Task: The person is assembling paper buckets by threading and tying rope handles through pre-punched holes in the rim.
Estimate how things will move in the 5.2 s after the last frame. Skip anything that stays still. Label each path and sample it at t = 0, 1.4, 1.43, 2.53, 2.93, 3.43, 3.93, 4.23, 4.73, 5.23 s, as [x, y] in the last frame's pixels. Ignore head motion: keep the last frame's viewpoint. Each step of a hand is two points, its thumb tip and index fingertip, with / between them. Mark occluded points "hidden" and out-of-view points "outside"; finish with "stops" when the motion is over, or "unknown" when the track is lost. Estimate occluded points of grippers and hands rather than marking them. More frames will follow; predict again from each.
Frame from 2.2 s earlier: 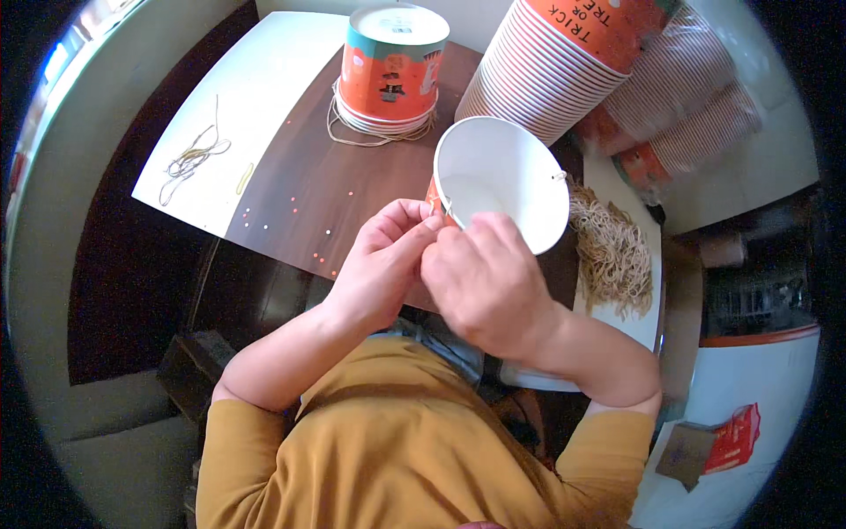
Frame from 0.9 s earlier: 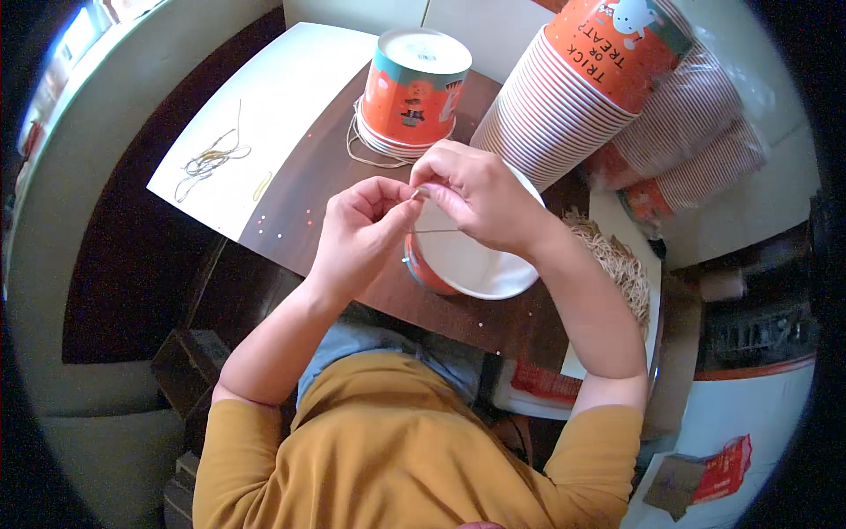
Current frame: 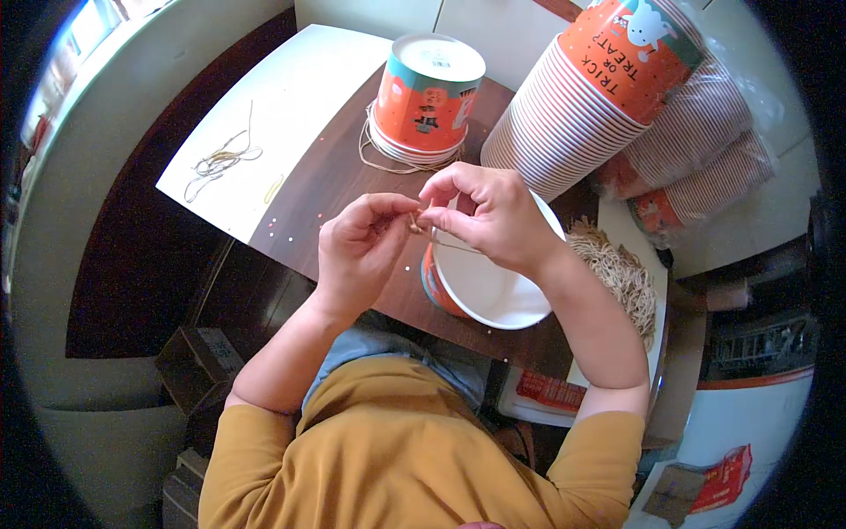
orange Halloween paper bucket: [492, 264] [493, 256] [492, 256] [491, 256] [492, 254] [490, 257] [487, 263] [487, 266] [487, 266] [474, 268]
piece of tan twine: [430, 237] [431, 234] [431, 234] [430, 246] [431, 247] [423, 250] [408, 245] [407, 240] [416, 240] [404, 252]
left hand: [406, 215]/[412, 204] [420, 224]/[416, 207] [419, 225]/[415, 207] [414, 230]/[411, 212] [418, 241]/[421, 226] [401, 242]/[401, 236] [385, 244]/[386, 240] [371, 248]/[374, 241] [418, 251]/[422, 228] [394, 261]/[395, 261]
right hand: [428, 214]/[430, 202] [436, 226]/[426, 215] [435, 228]/[425, 216] [433, 237]/[433, 236] [438, 240]/[436, 232] [435, 253]/[427, 243] [427, 246]/[433, 239] [433, 234]/[440, 228] [431, 237]/[436, 228] [435, 239]/[432, 230]

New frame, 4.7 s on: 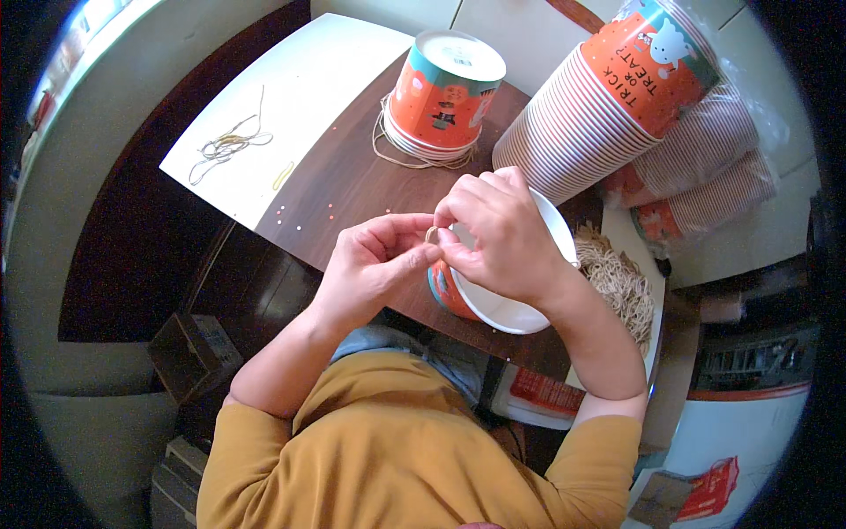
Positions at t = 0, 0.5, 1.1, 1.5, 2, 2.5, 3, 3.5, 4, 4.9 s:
orange Halloween paper bucket: [502, 264] [489, 266] [476, 275] [476, 277] [479, 282] [489, 287] [486, 281] [514, 243] [510, 224] [505, 225]
piece of tan twine: [432, 235] [420, 247] [408, 249] [412, 248] [417, 242] [432, 251] [449, 258] [475, 234] [482, 206] [474, 216]
left hand: [435, 247]/[438, 224] [410, 255]/[411, 255] [393, 262]/[391, 264] [413, 273]/[380, 193] [420, 257]/[419, 220] [427, 260]/[424, 221] [439, 241]/[441, 223] [486, 267]/[485, 266] [466, 231]/[473, 240] [441, 250]/[438, 244]
right hand: [447, 233]/[454, 225] [451, 235]/[450, 226] [431, 248]/[432, 239] [429, 244]/[431, 236] [429, 245]/[436, 236] [443, 236]/[440, 224] [467, 283]/[466, 278] [475, 211]/[481, 207] [481, 267]/[490, 256] [444, 272]/[456, 265]

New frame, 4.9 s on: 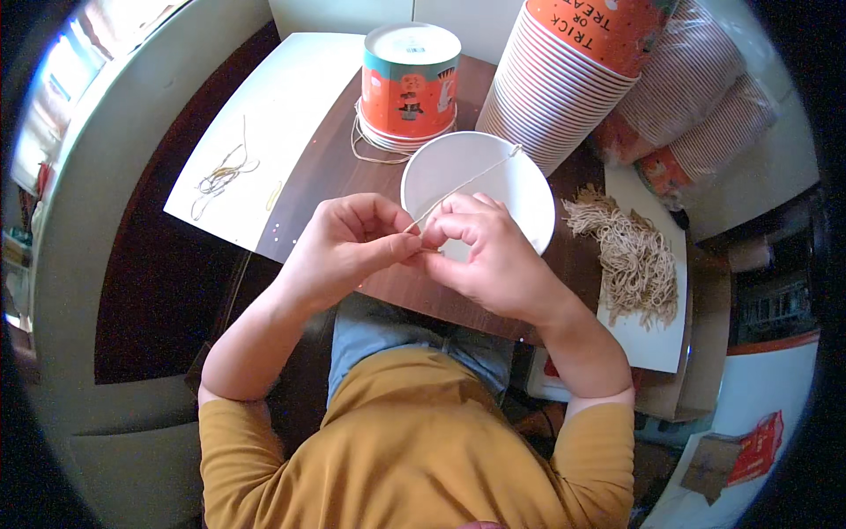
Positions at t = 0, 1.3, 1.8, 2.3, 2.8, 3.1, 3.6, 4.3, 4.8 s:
orange Halloween paper bucket: [477, 201] [474, 209] [470, 217] [465, 230] [457, 209] [445, 219] [445, 217] [409, 13] [414, 78]
piece of tan twine: [443, 198] [445, 209] [439, 209] [439, 216] [430, 203] [401, 206] [403, 287] hidden hidden
left hand: [413, 238]/[411, 233] [423, 255]/[406, 246] [417, 248]/[401, 249] [452, 195]/[431, 205] [428, 143]/[418, 156] [399, 134]/[395, 145] [356, 283]/[360, 265] [346, 1]/outside [386, 134]/[351, 83]
right hand: [426, 259]/[436, 251] [442, 276]/[451, 266] [442, 299]/[448, 279] [442, 297]/[452, 289] [464, 287]/[466, 284] [468, 298]/[471, 248] [505, 184]/[505, 172] [421, 40]/outside [440, 141]/[458, 92]

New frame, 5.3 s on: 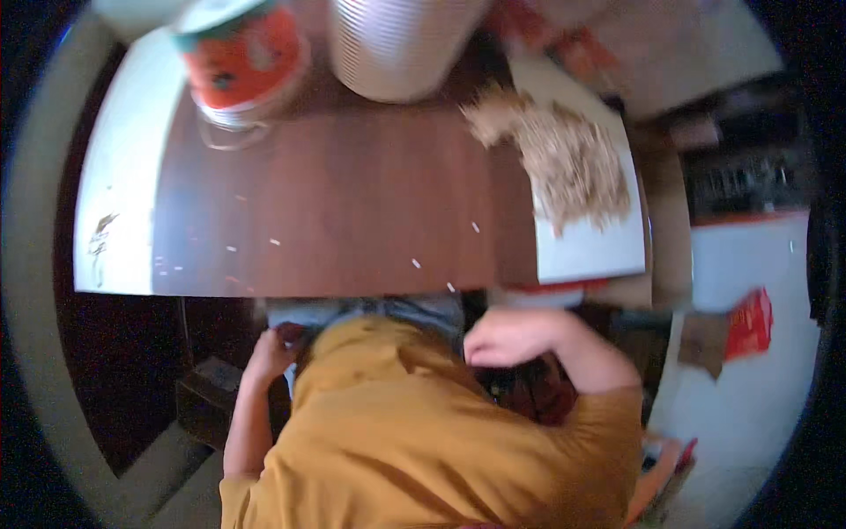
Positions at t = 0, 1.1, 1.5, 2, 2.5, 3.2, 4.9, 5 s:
left hand: [302, 342]/[301, 333] [311, 331]/[314, 315] [352, 348]/[355, 326] [379, 171]/[361, 121] outside [445, 54]/outside [410, 173]/[432, 123] [448, 143]/[465, 89]
right hand: [475, 364]/[476, 361] [614, 290]/[607, 266] [638, 161]/[637, 155] unknown

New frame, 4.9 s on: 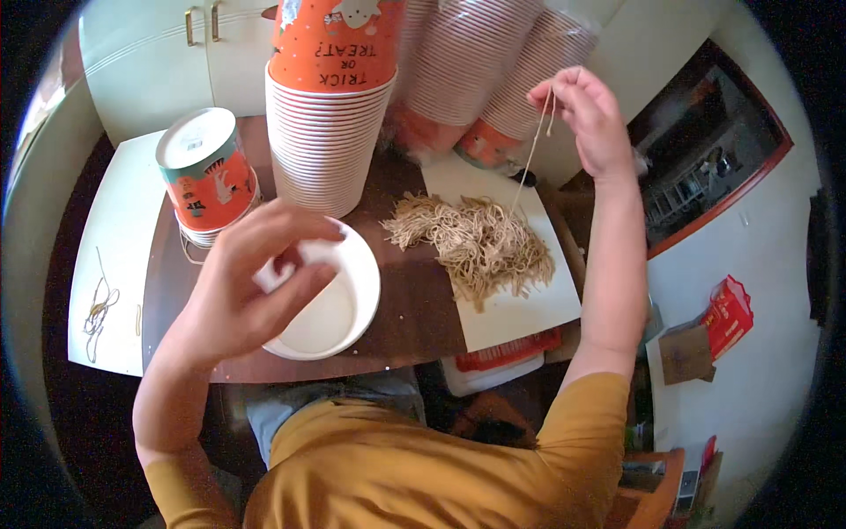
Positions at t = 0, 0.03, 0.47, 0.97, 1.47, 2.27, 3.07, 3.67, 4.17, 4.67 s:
piece of tan twine: [535, 143] [530, 135] [411, 181] [350, 255] [341, 284] [299, 289] [334, 298] [255, 297] [366, 265] [367, 264]
left hand: [318, 278]/[326, 244] [337, 256]/[344, 218] [395, 230]/[417, 216] [274, 288]/[291, 254] [315, 320]/[314, 309] [287, 296]/[286, 289] [270, 345]/[225, 299] [237, 312]/[235, 292] [237, 316]/[235, 291] [241, 314]/[236, 306]
right hand: [553, 91]/[545, 96] [545, 80]/[538, 84] [428, 171]/[423, 155] [349, 229]/[345, 237] [353, 260]/[344, 263] [312, 286]/[310, 277] [342, 290]/[349, 288] [260, 291]/[269, 293] [255, 294]/[265, 296] [248, 302]/[253, 303]

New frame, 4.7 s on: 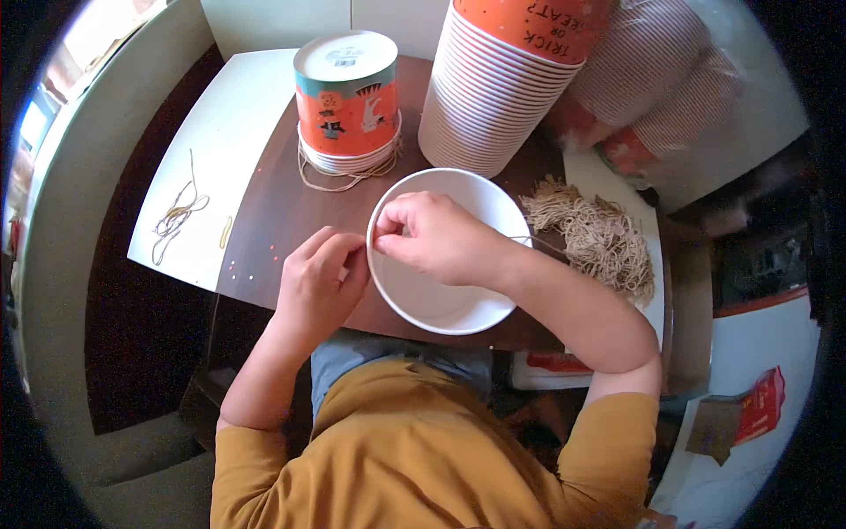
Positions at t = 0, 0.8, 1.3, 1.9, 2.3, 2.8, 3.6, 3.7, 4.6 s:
orange Halloween paper bucket: [448, 251] [421, 208] [413, 217] [413, 220] [411, 219] [364, 201] [356, 196] stops
piece of tan twine: [521, 238] [428, 268] [397, 296] [393, 299] [386, 300] [379, 302] [366, 299] [368, 297] [370, 280]
left hand: [364, 253]/[362, 244] [357, 281]/[362, 275] [345, 276]/[362, 280] [386, 319]/[396, 301] [382, 315]/[382, 304] [372, 294]/[368, 287] [355, 295]/[353, 287] [354, 293]/[353, 285] [347, 291]/[345, 286]
right hand: [378, 243]/[381, 245] [436, 274]/[448, 270] [400, 303]/[412, 299] [410, 349]/[413, 327] [408, 319]/[400, 295] [397, 291]/[396, 273] [384, 276]/[366, 273] [384, 275]/[365, 274] [396, 261]/[374, 259]

